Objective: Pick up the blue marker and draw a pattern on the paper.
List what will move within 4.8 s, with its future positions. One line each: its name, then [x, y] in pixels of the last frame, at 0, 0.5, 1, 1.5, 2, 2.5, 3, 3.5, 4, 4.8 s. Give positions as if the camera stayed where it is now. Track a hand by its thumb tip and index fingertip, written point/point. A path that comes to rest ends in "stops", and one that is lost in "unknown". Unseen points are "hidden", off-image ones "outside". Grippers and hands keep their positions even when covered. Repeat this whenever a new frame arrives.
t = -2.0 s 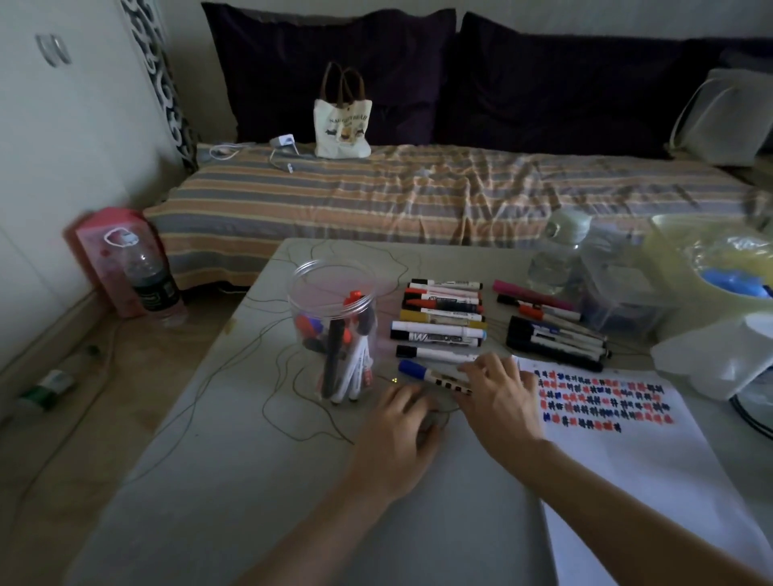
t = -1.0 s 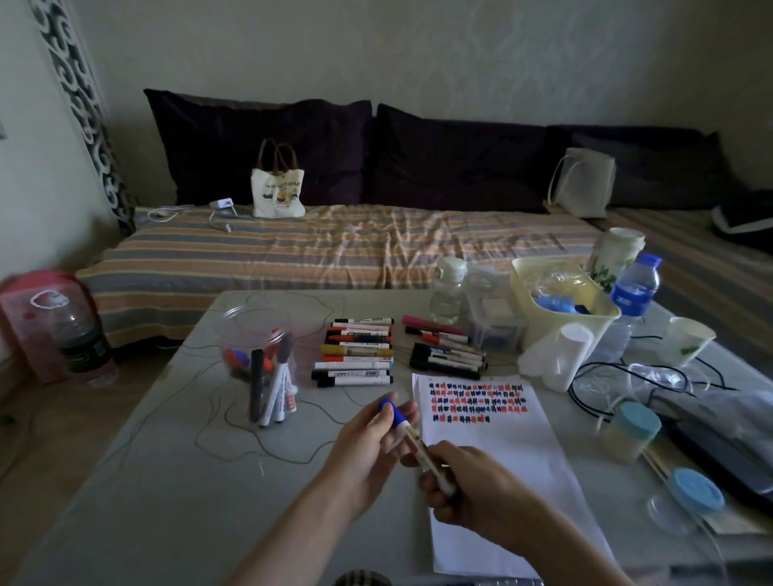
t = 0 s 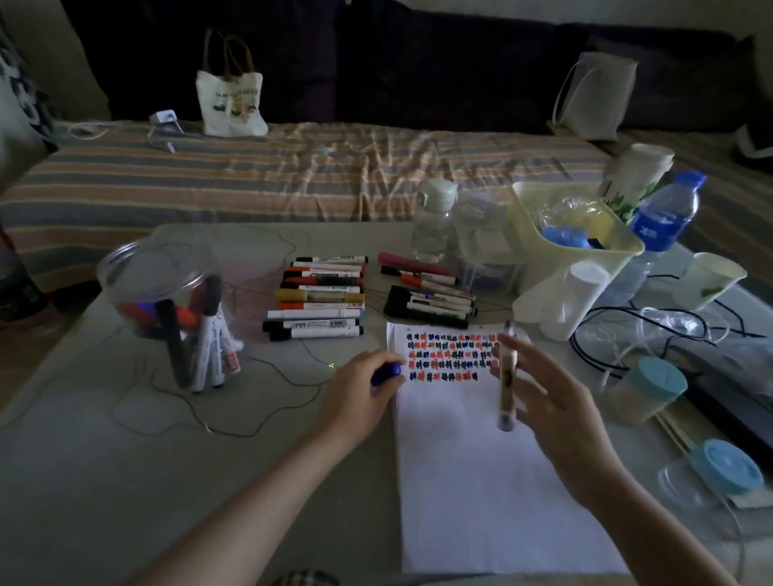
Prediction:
blue marker: [507, 379] [528, 345] [523, 350] [521, 351] [524, 351] [553, 348] [533, 353] [533, 351] [532, 351] [558, 349]
left hand: [402, 374]/[404, 357] [420, 389]/[407, 367] [420, 391]/[406, 367] [420, 392]/[405, 367] [420, 391]/[404, 367] [408, 377]/[405, 367] [406, 378]/[406, 367] [405, 379]/[403, 367] [405, 380]/[403, 367] [386, 377]/[389, 358]
right hand: [514, 374]/[499, 339] [496, 352]/[502, 372] [492, 359]/[497, 377] [493, 361]/[498, 381] [493, 361]/[499, 384] [516, 348]/[514, 367] [505, 353]/[510, 379] [505, 356]/[513, 381] [504, 360]/[513, 385] [533, 339]/[522, 364]

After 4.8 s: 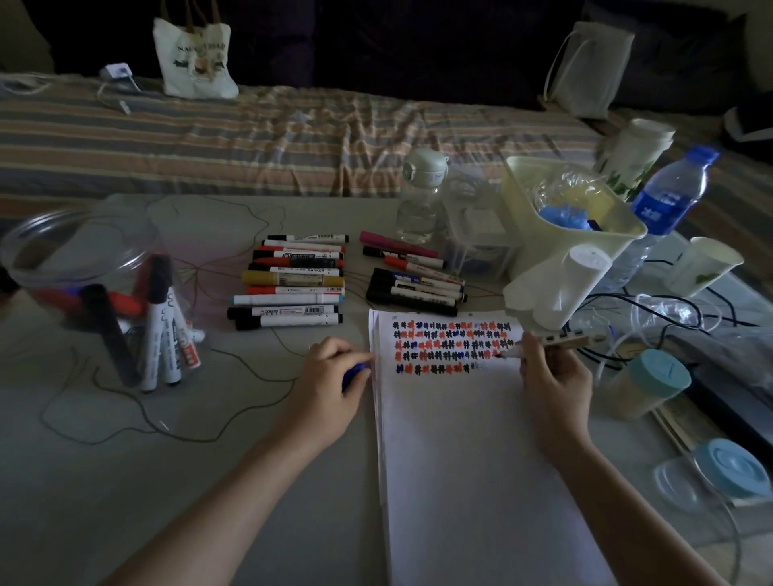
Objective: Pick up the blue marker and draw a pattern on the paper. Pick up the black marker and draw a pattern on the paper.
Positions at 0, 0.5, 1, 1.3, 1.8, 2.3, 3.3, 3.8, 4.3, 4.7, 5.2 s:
blue marker: [558, 343] [466, 321] [431, 342] [415, 342] [389, 341] [391, 331] [419, 272] stops
blue marker cap: [355, 373] [337, 327] [336, 339] [347, 344] [335, 334] [356, 329] [389, 266] stops
black marker: [289, 320] [289, 320] [289, 320] [289, 320] [289, 320] [289, 320] [285, 322] [318, 325] [374, 353] [412, 378] [473, 398]
black marker cap: [248, 323] [248, 323] [248, 323] [248, 323] [248, 323] [248, 323] [249, 324] [288, 309] [351, 330] [392, 359] [350, 336]
left hand: [368, 371]/[371, 350] [314, 317]/[306, 319] [308, 340]/[301, 337] [323, 339]/[317, 336] [314, 327]/[306, 328] [304, 373]/[292, 339] [284, 370]/[281, 339] [287, 340]/[279, 333] [341, 337]/[367, 331] [378, 341]/[402, 346] [362, 331]/[367, 333]
right hand: [527, 331]/[515, 358] [433, 303]/[419, 326] [401, 324]/[388, 341] [366, 331]/[355, 357] [366, 320]/[348, 350] [396, 332]/[397, 327] [282, 334]/[288, 307] [320, 335]/[329, 334] [372, 371]/[364, 395] [412, 385]/[406, 409] [471, 402]/[456, 377]

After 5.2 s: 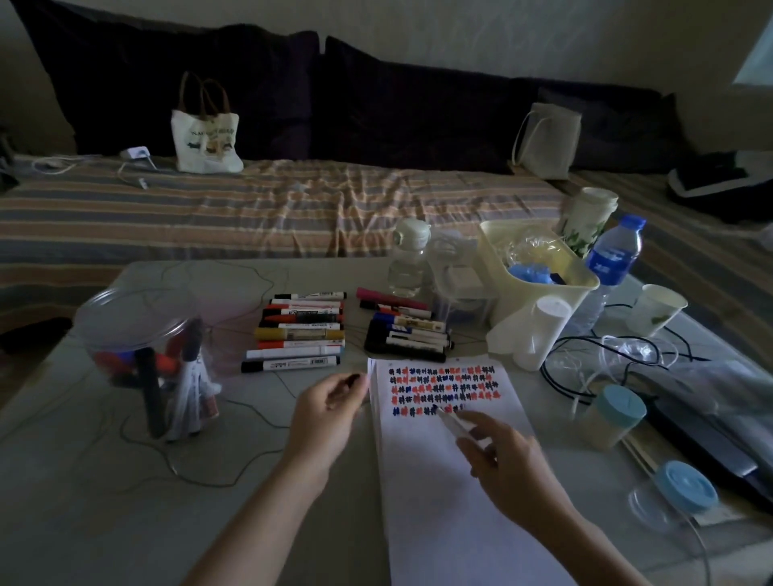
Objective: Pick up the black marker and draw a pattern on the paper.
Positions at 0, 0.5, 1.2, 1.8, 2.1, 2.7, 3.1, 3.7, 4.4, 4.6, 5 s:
black marker: [464, 435] [516, 350] [509, 381] [515, 378] [516, 379] [517, 380] [521, 378] [456, 388] [402, 397] [393, 393] [364, 413]
black marker cap: [353, 382] [367, 403] [361, 411] [360, 411] [360, 411] [358, 411] [347, 419] [344, 415] [344, 409] [338, 406] [322, 406]
left hand: [363, 377]/[368, 378] [383, 407]/[382, 391] [387, 412]/[381, 395] [386, 413]/[380, 395] [387, 413]/[381, 396] [387, 413]/[380, 395] [362, 429]/[356, 404] [355, 418]/[363, 405] [351, 412]/[355, 393] [351, 410]/[353, 392] [333, 414]/[336, 398]
right hand: [461, 438]/[448, 415] [491, 372]/[483, 367] [481, 385]/[483, 393] [481, 386]/[493, 413] [480, 387]/[489, 409] [482, 386]/[493, 409] [487, 380]/[493, 401] [427, 363]/[420, 383] [370, 390]/[367, 416] [361, 390]/[358, 411] [397, 407]/[390, 414]

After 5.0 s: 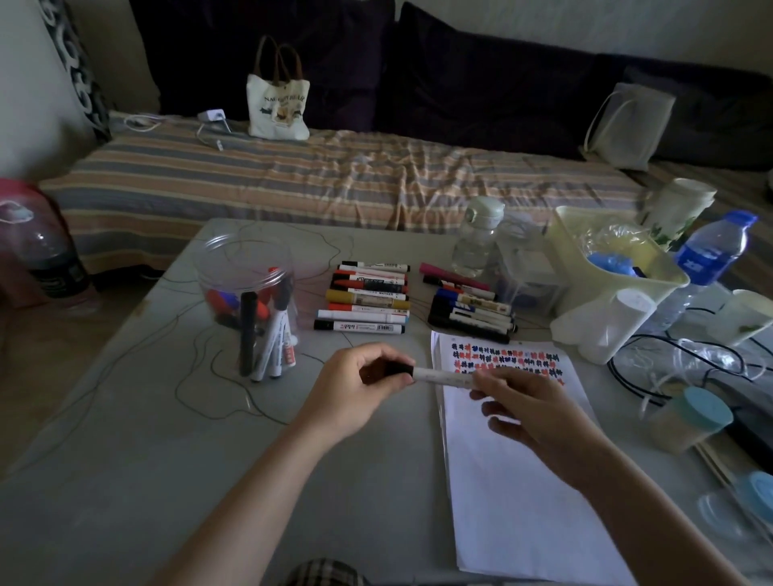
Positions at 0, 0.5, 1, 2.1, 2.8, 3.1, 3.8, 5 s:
black marker: [444, 378] [478, 313] hidden [480, 313] stops
black marker cap: [397, 369] [443, 307] hidden [450, 306] stops
black marker: [359, 326] [367, 327] [403, 339] [479, 385] [563, 393] [600, 379] [598, 374] [594, 372]
black marker cap: [324, 324] [347, 331] [372, 340] [464, 372] [437, 385] stops
left hand: [410, 377]/[415, 362] [353, 344]/[358, 316] [392, 341]/[396, 329] [447, 357]/[461, 362] [452, 389]/[448, 372] [460, 388]/[450, 374] [467, 394]/[448, 374] [468, 395]/[448, 373]
right hand: [475, 378]/[464, 385] [487, 318]/[492, 308] [430, 321]/[423, 305] [482, 390]/[482, 398] [572, 388]/[565, 351] [565, 372]/[558, 381] [552, 374]/[554, 390] [549, 377]/[552, 394]

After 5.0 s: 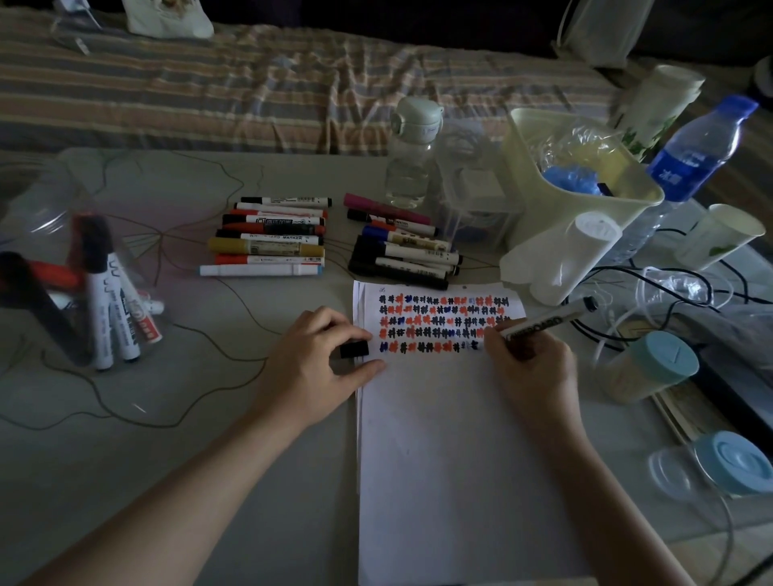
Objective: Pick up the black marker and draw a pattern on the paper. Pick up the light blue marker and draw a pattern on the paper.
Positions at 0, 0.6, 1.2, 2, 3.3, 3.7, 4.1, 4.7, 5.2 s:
black marker: [542, 320] [573, 314] [449, 292] [338, 368] [155, 347] outside [36, 270] [57, 320] [57, 320]
black marker cap: [354, 349] [349, 341] [286, 329] [207, 385] [43, 318] outside outside [30, 279] [30, 279]
light blue marker: [261, 269] [261, 269] [261, 269] [261, 269] [261, 269] [261, 269] [261, 269] [261, 269] [255, 290]
left hand: [386, 363]/[368, 334] [368, 347]/[365, 327] [250, 341]/[244, 328] [129, 409]/[156, 386] outside unknown
right hand: [490, 330]/[493, 350] [508, 314]/[507, 329] [349, 281]/[345, 326] [182, 408]/[169, 423] [136, 435]/[156, 428] [153, 418]/[180, 391] [163, 414]/[181, 393] [312, 315]/[300, 283] [266, 306]/[278, 283]

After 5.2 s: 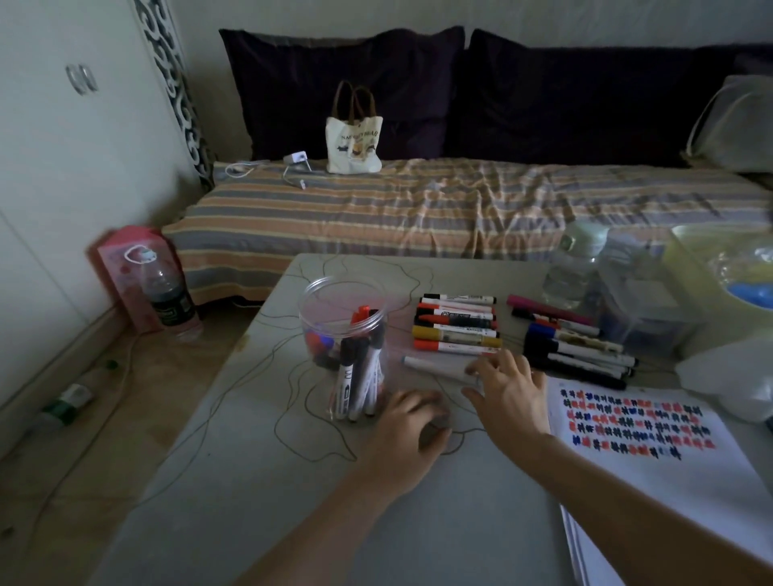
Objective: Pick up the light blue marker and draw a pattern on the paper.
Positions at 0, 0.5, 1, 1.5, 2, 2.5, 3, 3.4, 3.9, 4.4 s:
light blue marker: [447, 371] [529, 466] [708, 482] [678, 470] outside outside outside outside stops
light blue marker cap: [414, 361] [483, 428] [649, 417] [643, 440] [578, 420] [608, 460] [592, 449] [592, 447] [598, 450] [599, 450]
left hand: [449, 423]/[450, 409] [442, 433]/[435, 422] [638, 400]/[646, 398] [622, 435]/[635, 434] [581, 421]/[579, 421] [601, 454]/[601, 446] [586, 463]/[585, 438] [598, 465]/[585, 434] [601, 458]/[587, 442] [604, 460]/[587, 444]
right hand: [462, 385]/[468, 367] [552, 486]/[539, 466] [679, 498]/[668, 491] [666, 467]/[664, 503] [749, 518]/[722, 461] outside [708, 427]/[712, 452] [707, 435]/[713, 443] stops

